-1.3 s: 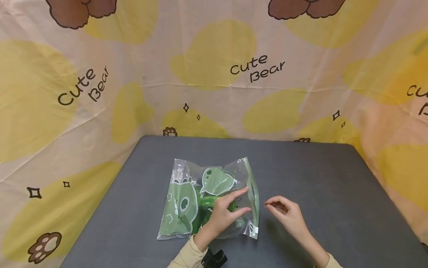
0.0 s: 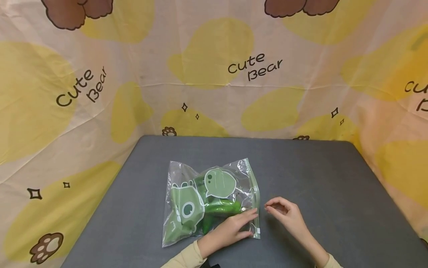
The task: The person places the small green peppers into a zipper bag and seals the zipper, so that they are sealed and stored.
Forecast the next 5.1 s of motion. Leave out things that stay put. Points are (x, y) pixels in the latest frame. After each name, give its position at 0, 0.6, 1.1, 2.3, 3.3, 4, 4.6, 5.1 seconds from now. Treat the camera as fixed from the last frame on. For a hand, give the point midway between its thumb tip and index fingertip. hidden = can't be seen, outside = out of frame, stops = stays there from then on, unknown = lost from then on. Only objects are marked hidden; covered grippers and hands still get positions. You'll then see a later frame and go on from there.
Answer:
clear zipper bag with green dinosaur print, holding green peppers: (211, 203) (214, 204) (216, 203) (216, 203) (216, 203) (217, 208) stops
left hand: (253, 226) (252, 227) (254, 233) (255, 235) (255, 242) (256, 248) (255, 249) (256, 253)
right hand: (264, 208) (260, 220) (257, 235) (258, 233) (258, 226) (258, 215) (257, 208) (259, 197)

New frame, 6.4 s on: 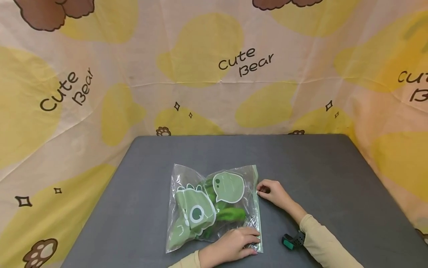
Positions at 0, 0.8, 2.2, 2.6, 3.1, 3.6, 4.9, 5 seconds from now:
left hand: (257, 249) (258, 246) (259, 245) (258, 246) (257, 244) (258, 239) (260, 245) (260, 247)
right hand: (255, 192) (257, 209) (258, 221) (258, 222) (259, 226) (261, 228) (262, 233) (262, 230)

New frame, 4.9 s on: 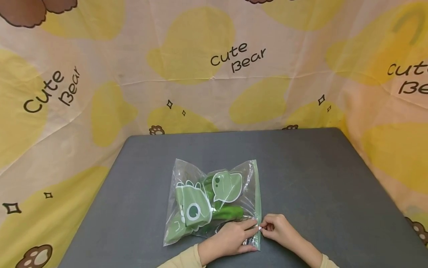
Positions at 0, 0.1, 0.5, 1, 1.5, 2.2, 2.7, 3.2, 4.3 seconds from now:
right hand: (259, 229) (259, 225) (258, 219) (258, 210) (258, 210) (258, 211) (258, 209) (258, 206) (257, 180)

